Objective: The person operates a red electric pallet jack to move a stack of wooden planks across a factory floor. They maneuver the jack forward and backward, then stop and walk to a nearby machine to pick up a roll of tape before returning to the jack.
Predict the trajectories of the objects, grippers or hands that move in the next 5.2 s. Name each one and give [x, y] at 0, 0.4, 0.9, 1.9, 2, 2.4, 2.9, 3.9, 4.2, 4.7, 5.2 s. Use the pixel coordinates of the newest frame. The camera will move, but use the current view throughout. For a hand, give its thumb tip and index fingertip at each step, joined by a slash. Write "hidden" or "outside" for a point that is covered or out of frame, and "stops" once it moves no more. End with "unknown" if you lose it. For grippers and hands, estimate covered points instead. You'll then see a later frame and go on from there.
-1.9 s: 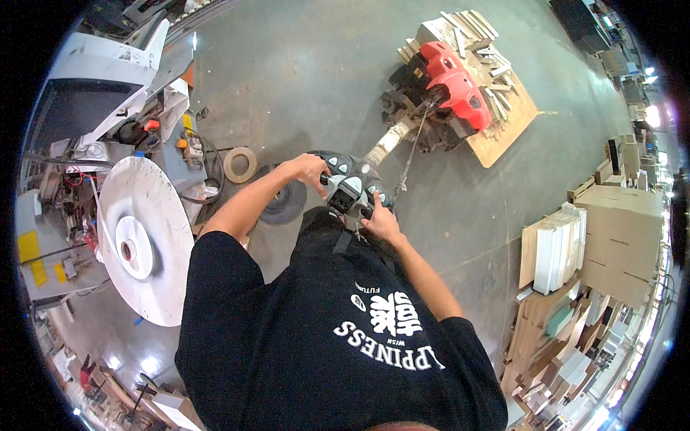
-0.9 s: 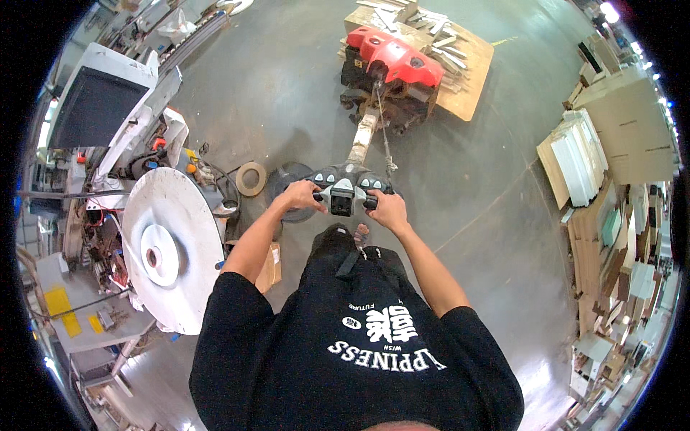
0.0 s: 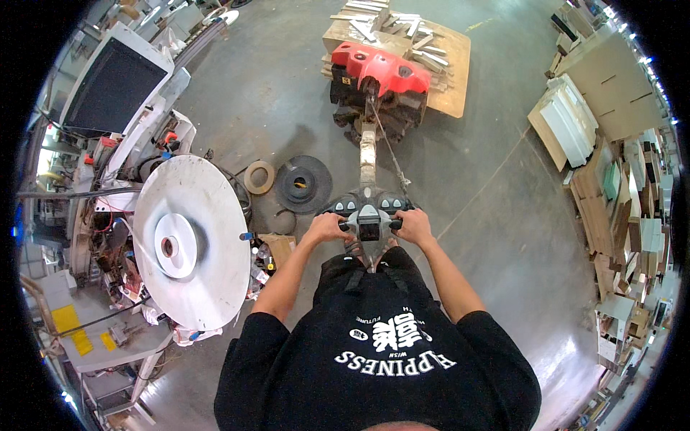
red electric pallet jack: [374, 86] [369, 87] [367, 88] [358, 104] [361, 106] [363, 109] [369, 127] [358, 144] [342, 154] [355, 172] [346, 189]
pallet stacked with wooden planks: [401, 41] [400, 38] [405, 46] [400, 51] [404, 51] [409, 53] [414, 65] [397, 72] [376, 73] [381, 85] [368, 100]
left hand: [351, 241]/[342, 222] [350, 252]/[340, 232] [355, 248]/[343, 229] [414, 252]/[394, 243] [416, 246]/[397, 239] [435, 233]/[413, 230] [459, 235]/[439, 235] [450, 210]/[433, 217] [430, 193]/[417, 206] [441, 191]/[433, 210] [444, 198]/[429, 213]
right hand: [394, 228]/[397, 218] [391, 237]/[395, 228] [396, 230]/[399, 220] [441, 213]/[439, 199] [446, 208]/[449, 187] [451, 291]/[463, 282] [448, 298]/[455, 291] [467, 299]/[465, 298] [486, 270]/[485, 268] [487, 276]/[486, 272] [506, 292]/[504, 291]

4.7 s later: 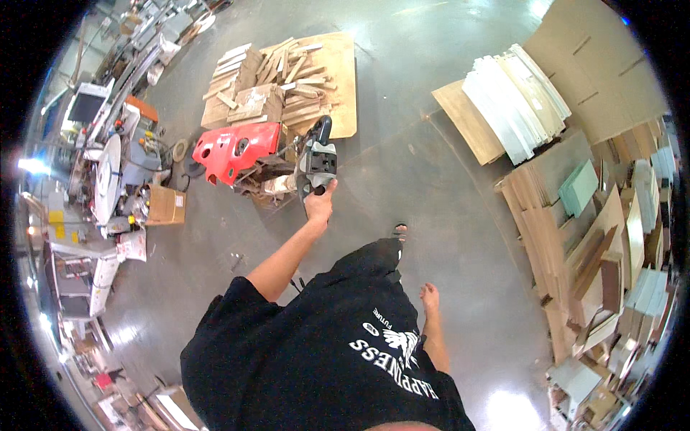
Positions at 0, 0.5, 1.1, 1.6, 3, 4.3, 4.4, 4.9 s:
red electric pallet jack: [246, 162] [242, 177] [249, 175] [249, 179] [271, 175] [301, 144] [293, 144] [347, 68]
pallet stacked with wooden planks: [278, 86] [265, 101] [275, 98] [267, 101] [267, 99] [303, 80] [293, 78] [349, 9]
left hand: [334, 182]/[330, 202] [338, 189]/[332, 206] [333, 186]/[328, 204] [341, 172]/[334, 190] [390, 123]/[379, 148] [426, 153]/[411, 162] [426, 157]/[414, 167] [462, 207]/[444, 204]
right hand: [423, 286]/[425, 283] [446, 307]/[446, 306] [464, 262]/[463, 259] [463, 259]/[462, 257] [459, 286]/[458, 284] [462, 261]/[465, 257] [465, 253]/[468, 249] [495, 171]/[499, 162]

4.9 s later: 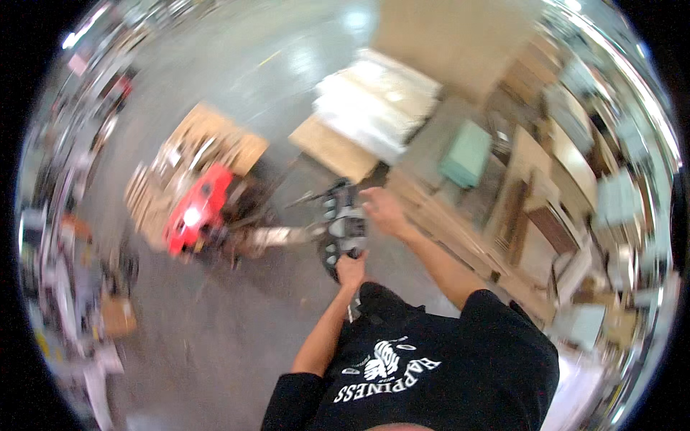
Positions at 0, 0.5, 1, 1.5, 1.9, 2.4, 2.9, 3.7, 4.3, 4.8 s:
red electric pallet jack: [213, 219] [248, 205] [251, 206] [249, 206] [256, 204] [257, 200] [255, 200] [247, 202] [246, 194] [250, 202]
pallet stacked with wooden planks: [183, 165] [208, 166] [211, 166] [207, 167] [214, 167] [215, 165] [213, 162] [211, 161] [205, 158] [203, 167]
left hand: [377, 263]/[363, 270] [329, 328]/[318, 328] [290, 343]/[282, 345] [284, 343]/[277, 346] [283, 341]/[276, 345] [279, 337]/[273, 341] [275, 335]/[270, 338] [260, 339]/[255, 339] [259, 336]/[257, 337] [270, 339]/[265, 341]
right hand: [378, 220]/[376, 209] [363, 304]/[360, 293] [329, 335]/[332, 322] [322, 338]/[326, 325] [324, 337]/[328, 326] [322, 333]/[323, 322] [317, 332]/[319, 320] [304, 338]/[307, 327] [302, 334]/[307, 322] [313, 336]/[316, 325]

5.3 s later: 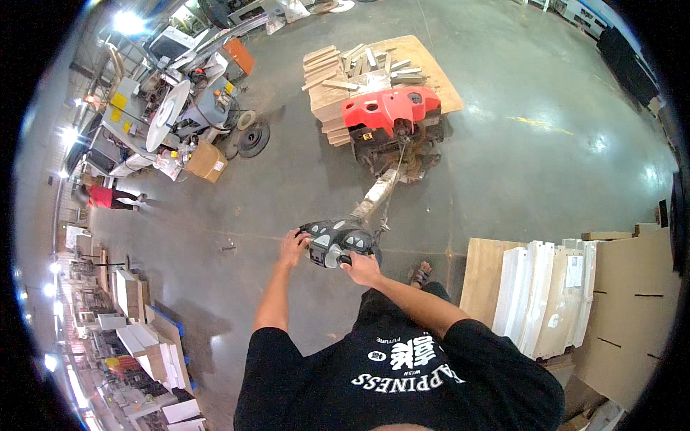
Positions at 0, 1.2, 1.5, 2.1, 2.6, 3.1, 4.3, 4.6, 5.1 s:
red electric pallet jack: [394, 126] [396, 122] [398, 124] [360, 132] [344, 131] [336, 143] [327, 162] [322, 162] [317, 166]
pallet stacked with wooden planks: [370, 73] [365, 72] [367, 74] [346, 77] [335, 75] [331, 88] [329, 104] [328, 97] [327, 98]
left hand: [310, 238]/[309, 234] [346, 256]/[340, 247] [409, 272]/[401, 272] [472, 243]/[469, 257] [470, 219]/[470, 234] [456, 217]/[454, 229] [462, 190]/[462, 204] [456, 192]/[460, 206] [433, 205]/[436, 215]
right hand: [343, 264]/[351, 257] [385, 264]/[392, 262] [459, 255]/[459, 256] [517, 232]/[521, 231] [477, 332]/[472, 334] [471, 314]/[468, 316] [498, 295]/[496, 298] [498, 271]/[496, 272] [488, 251]/[486, 254]

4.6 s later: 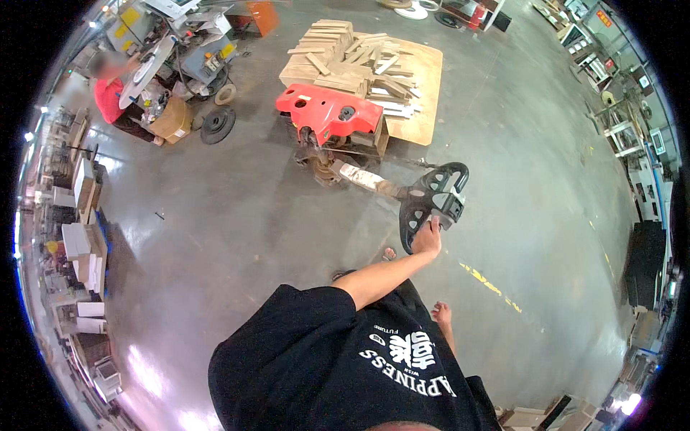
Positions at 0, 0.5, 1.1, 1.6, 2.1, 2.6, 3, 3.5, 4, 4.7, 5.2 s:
red electric pallet jack: [323, 127] [319, 130] [315, 120] [310, 110] [306, 102] [316, 104] [316, 91] [321, 105] [317, 101] [306, 110] [307, 111]
pallet stacked with wooden planks: [361, 69] [358, 69] [360, 66] [361, 61] [359, 58] [365, 62] [367, 57] [379, 67] [379, 65] [367, 68] [370, 66]
left hand: [436, 217]/[433, 230] [409, 219]/[407, 227] [390, 206]/[389, 218] [354, 188]/[351, 199] [334, 182]/[334, 201] [384, 199]/[385, 217] [378, 199]/[375, 215] [353, 210]/[342, 214] [337, 212]/[321, 212] [329, 212]/[316, 213] [326, 204]/[317, 210]
right hand: [439, 301]/[436, 301] [437, 279]/[434, 281] [433, 267]/[431, 267] [426, 218]/[426, 216] [389, 168]/[383, 144] [422, 175]/[401, 159] [421, 174]/[398, 151] [391, 190]/[380, 170] [373, 190]/[366, 174] [368, 190]/[357, 171] [371, 187]/[362, 169]

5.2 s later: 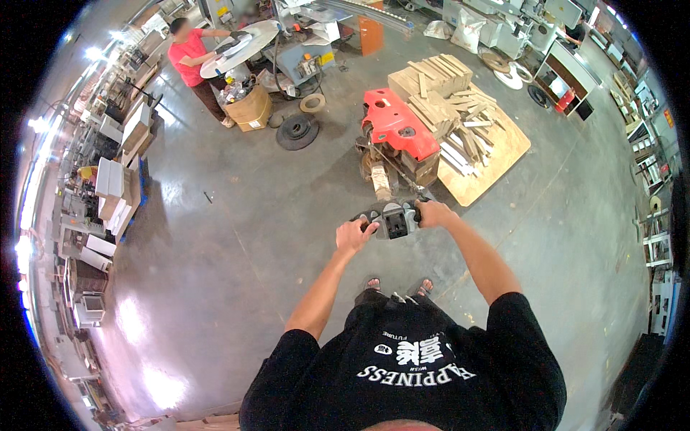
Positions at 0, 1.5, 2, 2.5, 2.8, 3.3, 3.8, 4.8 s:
red electric pallet jack: [392, 138] [455, 117] stops
pallet stacked with wooden planks: [453, 116] [477, 113] stops
left hand: [378, 224]/[366, 227] [433, 221]/[423, 223] [556, 174]/[550, 174] [468, 211]/[464, 218] [504, 195]/[498, 202] [492, 135]/[488, 141] [494, 163]/[496, 170] [438, 103]/[436, 110]
right hand: [421, 224]/[418, 206] [518, 293]/[517, 292] [516, 317]/[511, 320] [580, 242]/[578, 243] [583, 188]/[580, 190] [566, 186]/[564, 190] [508, 104]/[508, 106] [457, 80]/[460, 88]

